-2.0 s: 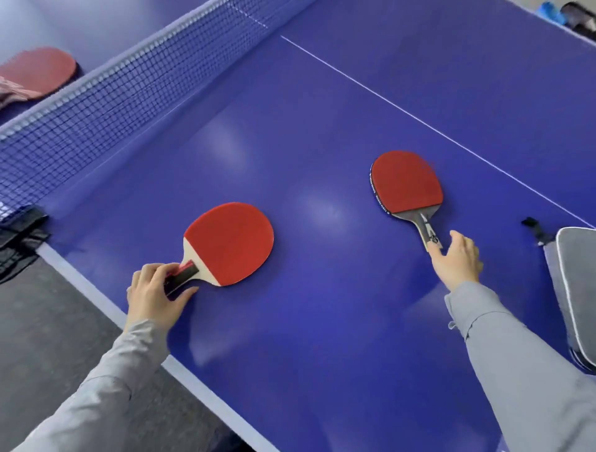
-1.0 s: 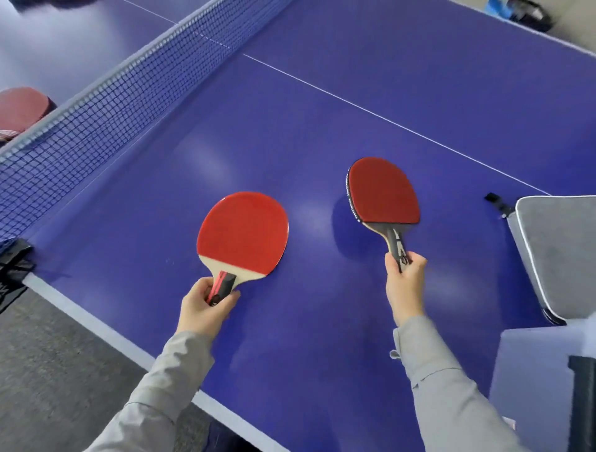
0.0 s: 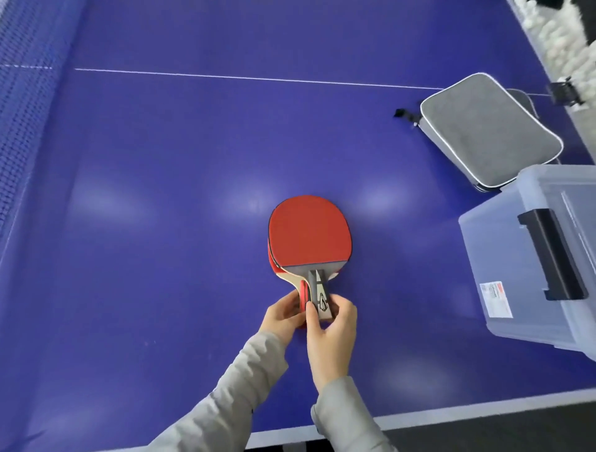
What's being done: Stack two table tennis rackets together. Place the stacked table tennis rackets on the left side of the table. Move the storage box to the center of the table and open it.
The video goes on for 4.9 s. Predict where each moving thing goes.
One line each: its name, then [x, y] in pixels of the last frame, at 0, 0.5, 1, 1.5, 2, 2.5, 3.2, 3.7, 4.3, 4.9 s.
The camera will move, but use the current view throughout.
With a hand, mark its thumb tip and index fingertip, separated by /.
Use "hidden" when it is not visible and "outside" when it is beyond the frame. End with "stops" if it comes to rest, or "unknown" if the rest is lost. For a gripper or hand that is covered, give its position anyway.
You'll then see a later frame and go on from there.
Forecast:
red table tennis racket with gray handle: [310, 240] [308, 248] [306, 245] [233, 252] [74, 306] [79, 308] [88, 305] [77, 301] stops
left hand: [313, 313]/[316, 296] [304, 296]/[312, 303] [322, 302]/[313, 302] [221, 315]/[227, 311] [48, 383]/[55, 376] [50, 386]/[48, 376] [55, 384]/[52, 378] [99, 372]/[56, 350] [325, 302]/[302, 248] outside/[552, 216]
right hand: [309, 302]/[323, 297] [301, 316]/[319, 307] [307, 332]/[330, 310] [312, 345]/[328, 303] [307, 351]/[322, 309] [308, 349]/[322, 308] [308, 349]/[322, 307] [309, 347]/[323, 305] [405, 310]/[427, 269] outside

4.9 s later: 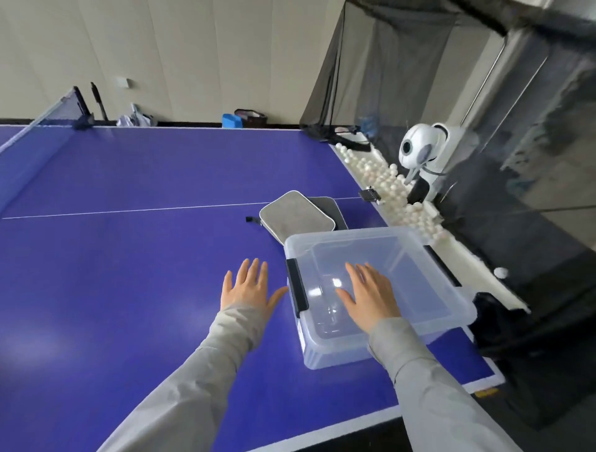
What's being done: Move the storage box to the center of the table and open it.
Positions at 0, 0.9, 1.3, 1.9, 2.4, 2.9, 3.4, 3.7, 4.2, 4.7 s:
gray zippered racket bag: [295, 216] [295, 216] [295, 220] [302, 182] [172, 264] [65, 313] [51, 330] [47, 329] [66, 299] [63, 282]
left hand: [284, 285]/[263, 257] [313, 248]/[285, 230] [314, 248]/[286, 232] [242, 227]/[252, 228] [129, 255]/[126, 257] [39, 301]/[20, 285] [30, 322]/[25, 295] [1, 316]/outside [2, 280]/outside [5, 276]/[3, 289]
right hand: [340, 286]/[349, 260] [324, 213]/[334, 214] [317, 209]/[326, 210] [339, 190]/[338, 190] [206, 265]/[213, 255] [50, 231]/[52, 220] [48, 254]/[42, 256] [114, 249]/[108, 251] [127, 288]/[123, 296] [72, 337]/[76, 344]

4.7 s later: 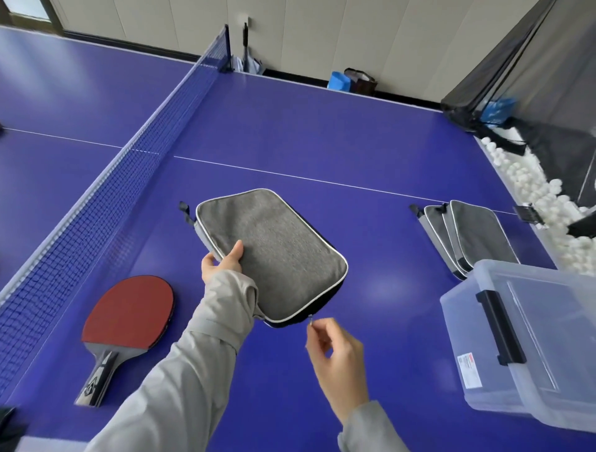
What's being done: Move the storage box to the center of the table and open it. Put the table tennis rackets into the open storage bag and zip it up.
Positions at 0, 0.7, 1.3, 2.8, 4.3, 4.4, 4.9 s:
red table tennis racket with gray handle: [126, 322] [126, 322] [126, 322] [126, 322] [310, 320] [325, 325] [346, 333]
gray zippered racket bag: [272, 254] [288, 279] [314, 284] [276, 351] [278, 352] [279, 349] [285, 348]
left hand: [239, 240]/[225, 248] [257, 263]/[249, 259] [325, 306]/[313, 277] [141, 370]/[107, 343] [304, 369]/[290, 370] [317, 373]/[301, 372] [329, 380]/[311, 380]
right hand: [311, 328]/[312, 335] [364, 287]/[351, 283] [311, 321]/[313, 308] [359, 386]/[370, 368] [363, 390]/[365, 365] stops

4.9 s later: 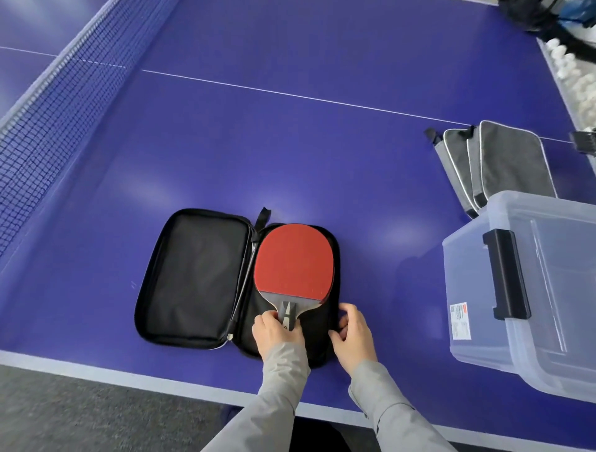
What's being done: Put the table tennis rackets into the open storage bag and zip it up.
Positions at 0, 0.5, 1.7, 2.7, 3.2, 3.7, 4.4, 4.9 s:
gray zippered racket bag: [239, 284] [240, 285] [272, 282] [297, 292] [310, 299] [282, 246] [252, 210] [263, 230]
left hand: [296, 319]/[278, 318] [283, 322]/[253, 304] [277, 348]/[287, 296] [281, 271]/[267, 269] [293, 278]/[280, 267] [262, 237]/[247, 238] [235, 209]/[214, 214] [239, 223]/[219, 220]
right hand: [332, 330]/[335, 307] [333, 331]/[336, 307] [332, 282]/[328, 279] [335, 296]/[345, 276] [348, 294]/[352, 273] [340, 289]/[361, 275] [312, 291]/[316, 299] [366, 260]/[371, 261]

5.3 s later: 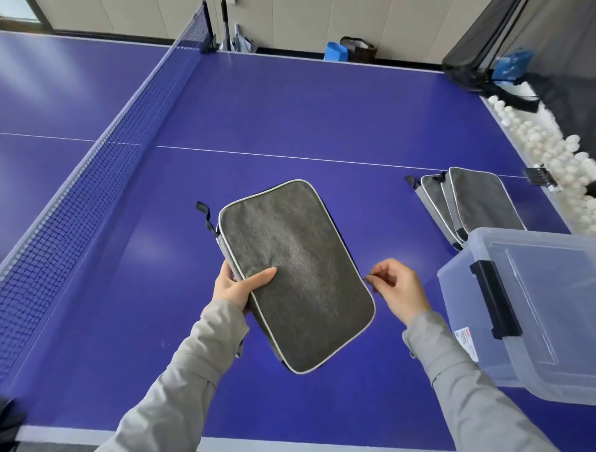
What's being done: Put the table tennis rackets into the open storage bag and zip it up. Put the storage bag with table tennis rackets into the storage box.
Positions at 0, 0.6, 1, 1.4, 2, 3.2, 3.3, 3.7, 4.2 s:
gray zippered racket bag: [296, 275] [298, 293] [293, 299] [291, 307] [226, 307] [111, 336] [111, 336] [117, 309] [117, 309]
left hand: [277, 275]/[257, 256] [277, 298]/[268, 257] [282, 304]/[281, 255] [290, 308]/[290, 270] [218, 296]/[201, 269] [87, 316]/[71, 310] [92, 319]/[66, 309] [184, 315]/[168, 286] [367, 335]/[350, 287]
right hand: [369, 278]/[372, 277] [364, 244]/[365, 242] [362, 248]/[365, 245] [334, 252]/[334, 251] [300, 280]/[302, 260] [270, 366]/[288, 323] [270, 367]/[288, 323] [278, 354]/[296, 317] [413, 343]/[434, 309]

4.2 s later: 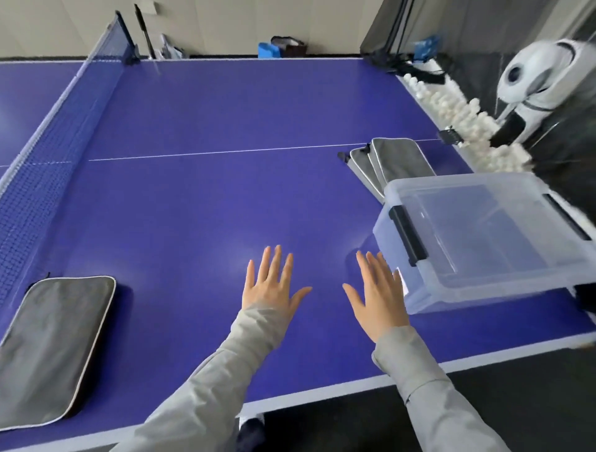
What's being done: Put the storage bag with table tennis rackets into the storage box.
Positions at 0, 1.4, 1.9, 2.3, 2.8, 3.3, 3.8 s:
clear plastic storage box lid: [489, 233] [463, 248] [457, 245] [457, 244] [455, 239] [458, 190] [375, 139]
left hand: [307, 284]/[288, 248] [431, 240]/[410, 221] [432, 237]/[411, 229] [427, 240]/[385, 221] [445, 253]/[407, 236] [457, 206]/[408, 189] [352, 147]/[305, 140]
right hand: [346, 283]/[360, 251] [552, 220]/[551, 213] [558, 217]/[549, 215] [562, 220]/[561, 209] [560, 239]/[566, 224] [564, 190]/[571, 174] [463, 134]/[474, 125]

